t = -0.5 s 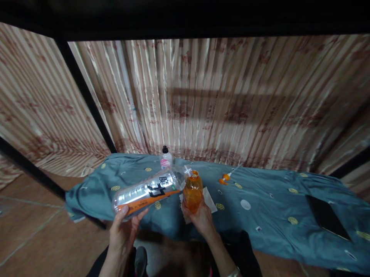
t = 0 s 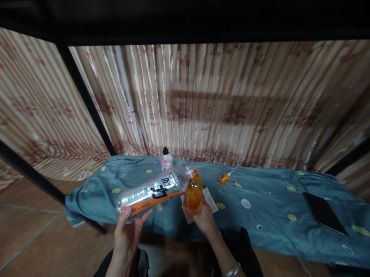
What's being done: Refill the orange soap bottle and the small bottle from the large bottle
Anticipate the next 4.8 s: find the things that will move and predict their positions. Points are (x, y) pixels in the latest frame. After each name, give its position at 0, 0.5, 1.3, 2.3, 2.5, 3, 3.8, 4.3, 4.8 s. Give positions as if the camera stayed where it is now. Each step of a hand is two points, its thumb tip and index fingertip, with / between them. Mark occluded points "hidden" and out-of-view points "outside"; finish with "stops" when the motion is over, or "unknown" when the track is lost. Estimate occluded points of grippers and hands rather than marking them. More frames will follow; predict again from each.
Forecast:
left hand: (133, 205)/(132, 192) (132, 204)/(132, 196) (131, 204)/(133, 195) (138, 207)/(131, 191) (138, 209)/(130, 192) (139, 208)/(129, 191) (143, 207)/(130, 192) (142, 207)/(130, 192) (140, 205)/(130, 190)

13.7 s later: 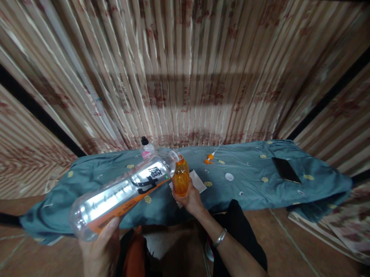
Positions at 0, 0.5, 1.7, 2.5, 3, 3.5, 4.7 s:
left hand: (119, 209)/(98, 192) (119, 208)/(105, 197) (118, 210)/(96, 194) (118, 208)/(101, 195) (118, 208)/(101, 194) (118, 207)/(98, 194) (118, 208)/(101, 195)

